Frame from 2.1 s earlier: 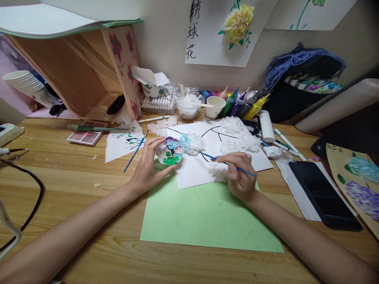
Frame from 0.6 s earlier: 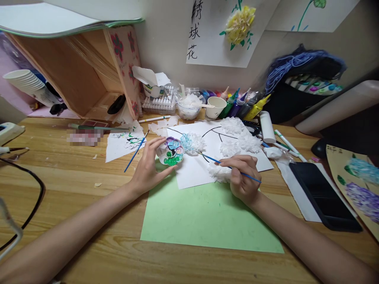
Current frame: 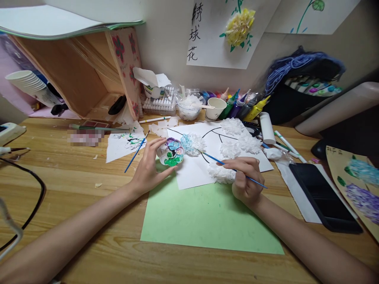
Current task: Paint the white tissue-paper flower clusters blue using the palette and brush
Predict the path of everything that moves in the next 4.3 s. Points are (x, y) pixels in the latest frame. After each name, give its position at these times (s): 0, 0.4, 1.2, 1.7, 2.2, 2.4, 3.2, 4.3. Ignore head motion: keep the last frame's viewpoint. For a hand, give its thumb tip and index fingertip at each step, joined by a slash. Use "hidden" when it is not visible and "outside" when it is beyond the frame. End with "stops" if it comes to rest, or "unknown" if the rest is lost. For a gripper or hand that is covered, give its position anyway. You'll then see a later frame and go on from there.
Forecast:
thin blue paintbrush: (233, 170) (216, 169) (233, 165) (230, 167) (228, 166) (224, 165) stops
right hand: (234, 170)/(220, 166) (220, 172)/(208, 167) (237, 166)/(222, 164) (231, 166)/(218, 164) stops

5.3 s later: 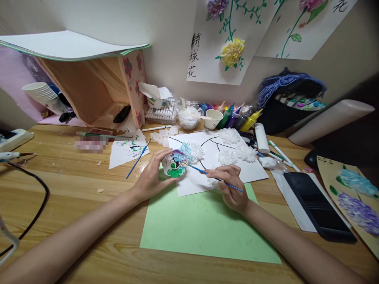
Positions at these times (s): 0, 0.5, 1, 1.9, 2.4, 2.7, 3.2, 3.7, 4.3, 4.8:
small flower-shaped paint palette: (175, 165) (169, 158) (169, 157) (169, 157) (169, 158) (169, 158) (169, 158) (169, 157) (169, 158) (171, 160)
thin blue paintbrush: (213, 177) (225, 174) (214, 174) (213, 175) (214, 175) (215, 177) (214, 176) (220, 176) (220, 177) (223, 177)
left hand: (178, 178)/(174, 151) (174, 170)/(166, 146) stops
right hand: (219, 181)/(207, 176) (230, 175)/(217, 173) (219, 176)/(207, 172) (217, 176)/(206, 173) (219, 178)/(206, 172) (219, 177)/(206, 173) (219, 177)/(206, 171) (223, 177)/(209, 169) (224, 177)/(211, 173) (226, 177)/(213, 173)

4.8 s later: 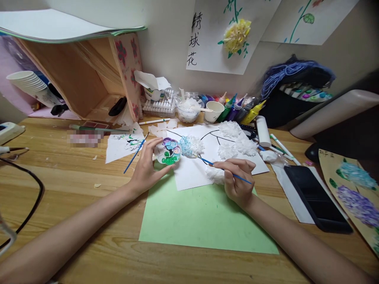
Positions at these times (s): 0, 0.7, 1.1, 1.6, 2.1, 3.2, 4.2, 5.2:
small flower-shaped paint palette: (169, 154) (173, 157) (174, 158) (175, 160) (175, 160) (170, 154) (171, 154) (172, 157)
thin blue paintbrush: (224, 170) (211, 171) (211, 173) (213, 175) (216, 173) (224, 169) (226, 168) (209, 172)
right hand: (227, 170)/(213, 167) (217, 175)/(205, 169) (216, 176)/(203, 169) (218, 177)/(205, 169) (222, 177)/(209, 172) (227, 170)/(217, 170) (228, 169)/(220, 170) (214, 178)/(203, 174)

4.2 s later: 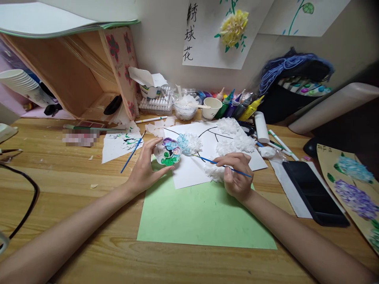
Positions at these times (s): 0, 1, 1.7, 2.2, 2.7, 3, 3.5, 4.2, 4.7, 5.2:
thin blue paintbrush: (224, 166) (207, 170) (213, 170) (223, 156) (226, 153) (224, 153) (222, 154) (208, 162) (208, 164) (213, 165)
left hand: (172, 166)/(164, 139) (173, 169)/(164, 141) (174, 171)/(166, 142) (168, 160)/(157, 136) (169, 160)/(158, 136) (169, 161)/(158, 136) (169, 161)/(159, 136) (173, 170)/(165, 141) stops
right hand: (226, 166)/(217, 167) (212, 176)/(200, 172) (220, 175)/(207, 172) (228, 157)/(219, 155) (232, 154)/(222, 154) (230, 155)/(221, 154) (229, 155)/(220, 156) (214, 169)/(204, 165) (214, 170)/(204, 167) (222, 170)/(210, 166)

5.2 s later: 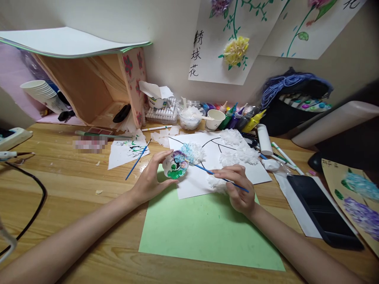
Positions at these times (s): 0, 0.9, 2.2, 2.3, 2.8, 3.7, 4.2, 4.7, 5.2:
thin blue paintbrush: (218, 176) (228, 164) (232, 166) (231, 166) (228, 168) (224, 165) (222, 167) (222, 166) (215, 177)
right hand: (226, 181)/(215, 177) (235, 166)/(225, 167) (240, 169)/(230, 171) (241, 169)/(230, 171) (234, 171)/(223, 170) (228, 169)/(219, 168) (228, 171)/(218, 169) (229, 170)/(218, 168) (223, 185)/(209, 180)

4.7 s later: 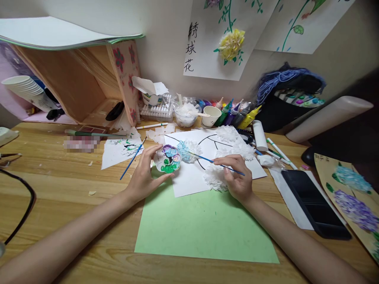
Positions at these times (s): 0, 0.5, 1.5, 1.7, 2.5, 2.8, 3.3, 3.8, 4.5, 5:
thin blue paintbrush: (217, 163) (210, 175) (219, 176) (212, 175) (231, 157) (227, 158) (226, 159) (231, 157) (225, 160) (226, 160)
right hand: (224, 167)/(214, 165) (219, 182)/(205, 178) (228, 182)/(216, 177) (225, 181)/(212, 178) (240, 155)/(233, 157) (237, 156)/(230, 160) (236, 157)/(229, 160) (240, 156)/(233, 158) (235, 157)/(227, 161) (235, 158)/(227, 161)

